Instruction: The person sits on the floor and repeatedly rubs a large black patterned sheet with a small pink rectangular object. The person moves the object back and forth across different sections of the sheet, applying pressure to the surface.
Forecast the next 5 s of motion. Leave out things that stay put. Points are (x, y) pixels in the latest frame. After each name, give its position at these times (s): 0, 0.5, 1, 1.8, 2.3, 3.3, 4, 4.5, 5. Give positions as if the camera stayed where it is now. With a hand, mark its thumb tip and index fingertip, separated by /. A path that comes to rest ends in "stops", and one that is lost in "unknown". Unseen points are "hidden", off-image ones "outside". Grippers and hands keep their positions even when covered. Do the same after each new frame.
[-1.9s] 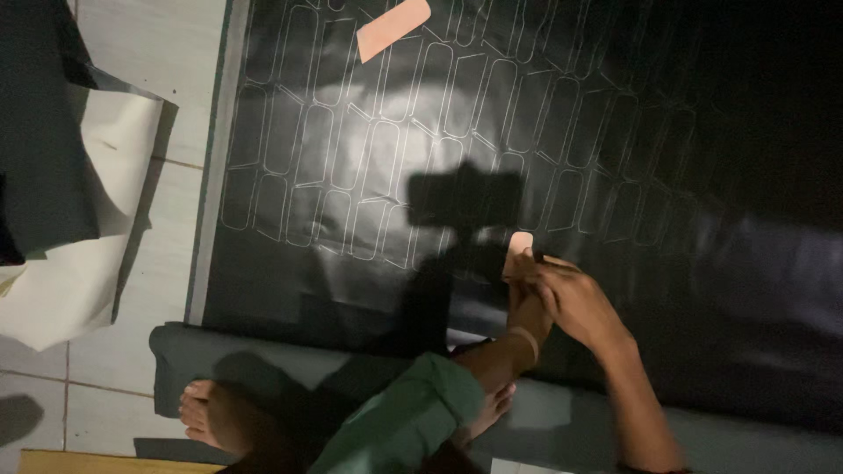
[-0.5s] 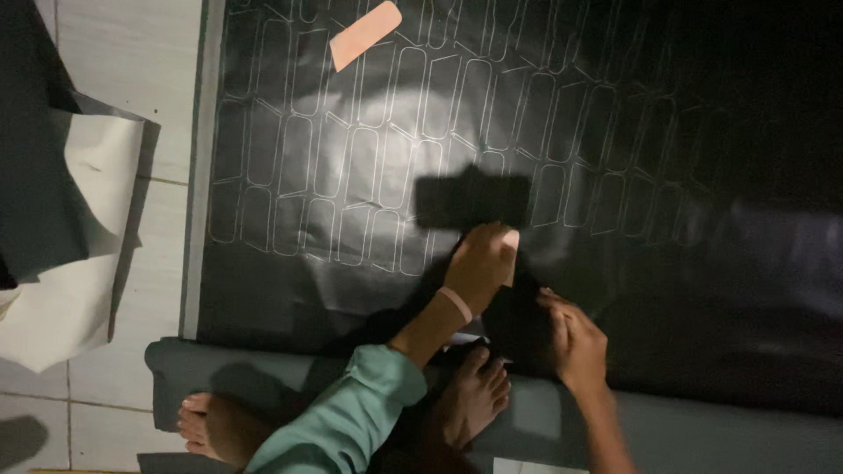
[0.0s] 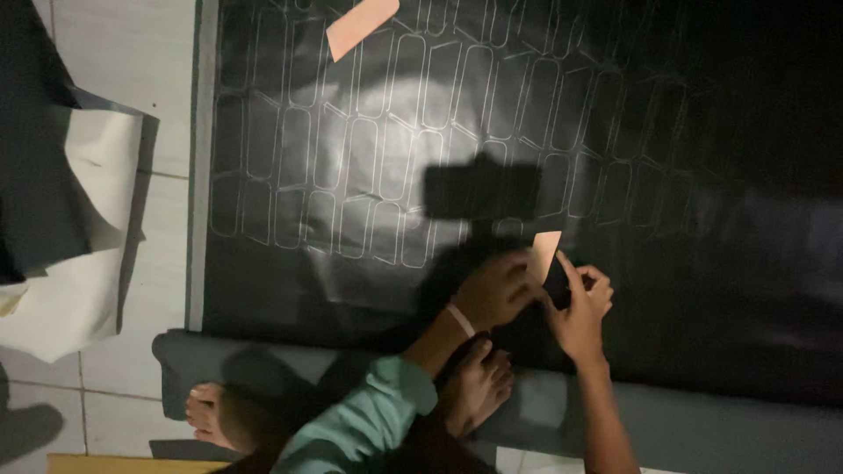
small pink pattern template: (544, 257) (542, 252) (541, 250) (539, 260) (542, 256) (537, 241) (517, 227) (518, 259) (520, 260)
left hand: (539, 292)/(534, 275) (509, 269)/(527, 250) (529, 272)/(528, 249) (554, 305)/(566, 274) (556, 284)/(556, 259) (530, 254)/(528, 249) (506, 278)/(504, 269) (479, 270)/(492, 252) (481, 279)/(506, 259)
right hand: (538, 294)/(561, 259) (534, 287)/(555, 252) (534, 288)/(552, 252) (552, 288)/(534, 280) (581, 248)/(569, 238) (564, 296)/(554, 283) (583, 319)/(582, 314) (517, 290)/(533, 256) (518, 290)/(532, 255)

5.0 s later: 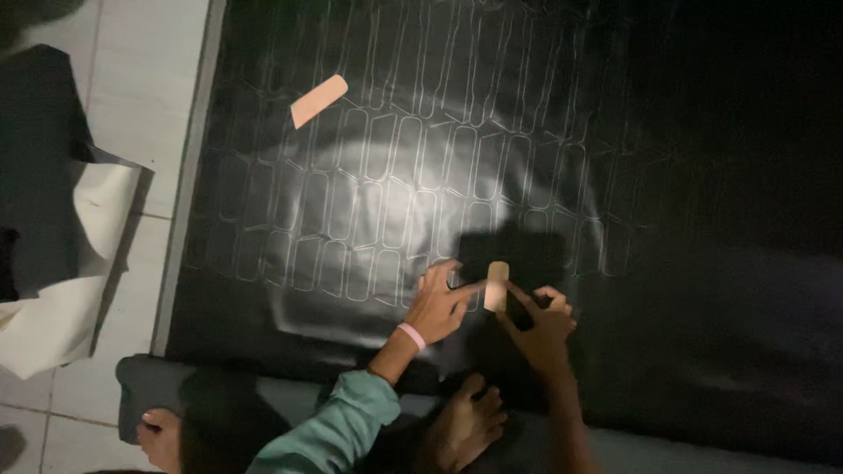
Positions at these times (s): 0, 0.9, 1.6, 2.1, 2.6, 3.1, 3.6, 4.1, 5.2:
small pink pattern template: (497, 286) (501, 279) (496, 282) (508, 277) (510, 278) (528, 280) stops
left hand: (462, 303)/(484, 285) (514, 314)/(517, 287) (523, 312)/(522, 285) (494, 291)/(503, 279) (498, 288)/(504, 282) (530, 326)/(534, 310) (492, 295)/(510, 276) (491, 297)/(512, 278) (523, 316)/(541, 299)
right hand: (499, 317)/(512, 284) (563, 287)/(556, 284) (523, 277)/(511, 267) (536, 328)/(523, 308) (540, 324)/(526, 311) (547, 322)/(559, 301) (517, 313)/(534, 282) (517, 311)/(533, 282) (536, 299)/(521, 283)

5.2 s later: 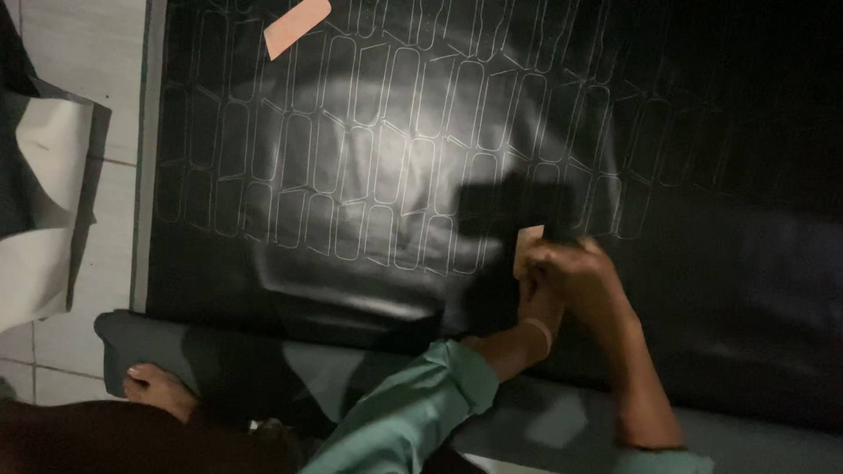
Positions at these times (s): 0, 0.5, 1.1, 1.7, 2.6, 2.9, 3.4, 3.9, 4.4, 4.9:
small pink pattern template: (527, 250) (532, 249) (544, 247) (550, 248) (554, 249) (550, 249) (550, 247) (553, 248) (558, 251) (562, 250)
left hand: (528, 286)/(548, 268) (550, 283)/(546, 263) (535, 259)/(536, 248) (557, 296)/(555, 282) (522, 271)/(540, 247) (521, 271)/(536, 249) (554, 297)/(565, 271) (554, 292)/(571, 275) (547, 266)/(558, 249) (546, 259)/(553, 248)
right hand: (543, 269)/(526, 252) (597, 246)/(576, 230) (562, 301)/(542, 287) (591, 285)/(595, 278) (548, 280)/(561, 250) (546, 282)/(558, 252) (596, 257)/(594, 240) (571, 261)/(570, 251) (597, 294)/(584, 280) (609, 305)/(591, 292)

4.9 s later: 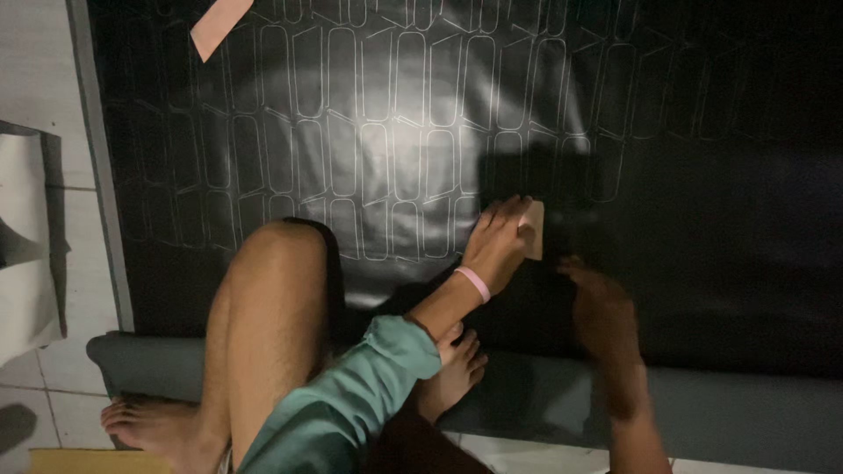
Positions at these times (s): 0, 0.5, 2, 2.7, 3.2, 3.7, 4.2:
small pink pattern template: (532, 229) (561, 236) (561, 228) (560, 234) (562, 230) stops
left hand: (518, 239)/(524, 228) (564, 285)/(563, 260) (568, 286)/(578, 261) (573, 282)/(583, 251) (573, 271)/(575, 248) (546, 254)/(560, 233) (549, 248)/(553, 241)
right hand: (582, 280)/(563, 268) (567, 275)/(582, 243) (597, 249)/(591, 233) (582, 226)/(573, 219) (599, 228)/(585, 222) (609, 237)/(595, 228) (595, 284)/(577, 268)

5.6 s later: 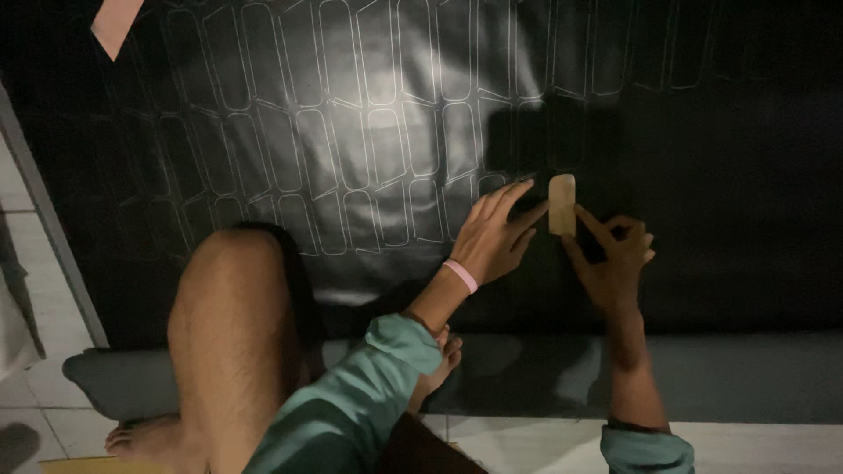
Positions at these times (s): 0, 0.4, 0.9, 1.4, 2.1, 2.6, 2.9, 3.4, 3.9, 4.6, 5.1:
small pink pattern template: (562, 204) (561, 203) (554, 206) (562, 202) (557, 198) (552, 201) (514, 200) (495, 183) stops
left hand: (531, 233)/(547, 203) (536, 230)/(549, 200) (566, 242)/(575, 215) (583, 269)/(595, 243) (556, 221)/(563, 208) (548, 224)/(576, 202) (523, 228)/(527, 211) (509, 207)/(498, 178) (434, 213)/(437, 183) (365, 209)/(366, 201) (437, 273)/(409, 239)
right hand: (562, 243)/(579, 215) (561, 241)/(578, 214) (636, 216)/(631, 196) (596, 247)/(576, 231) (615, 257)/(598, 234) (624, 264)/(614, 248) (673, 312)/(670, 308) (605, 348)/(610, 343) (560, 294)/(559, 307) (513, 283)/(515, 266) (490, 195)/(509, 156)

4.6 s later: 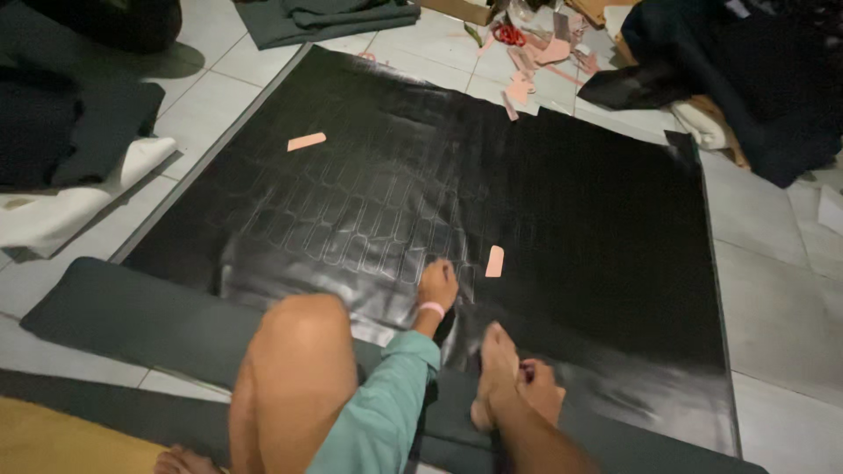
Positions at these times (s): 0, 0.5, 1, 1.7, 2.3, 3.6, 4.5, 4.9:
small pink pattern template: (495, 261) (495, 261) (514, 271) (513, 268) (507, 278) (509, 275) (506, 277) (507, 268)
left hand: (450, 267)/(450, 265) (477, 331)/(467, 300) (483, 328)/(470, 309) (480, 323)/(465, 306) (495, 258)/(496, 250) (503, 275)/(507, 262) (505, 284)/(515, 275) (500, 271)/(509, 262)
right hand: (527, 360)/(529, 350) (521, 298)/(537, 280) (516, 285)/(530, 265) (512, 280)/(529, 258) (510, 289)/(523, 266) (513, 288)/(530, 266) (530, 255)/(527, 250) (536, 278)/(528, 272)

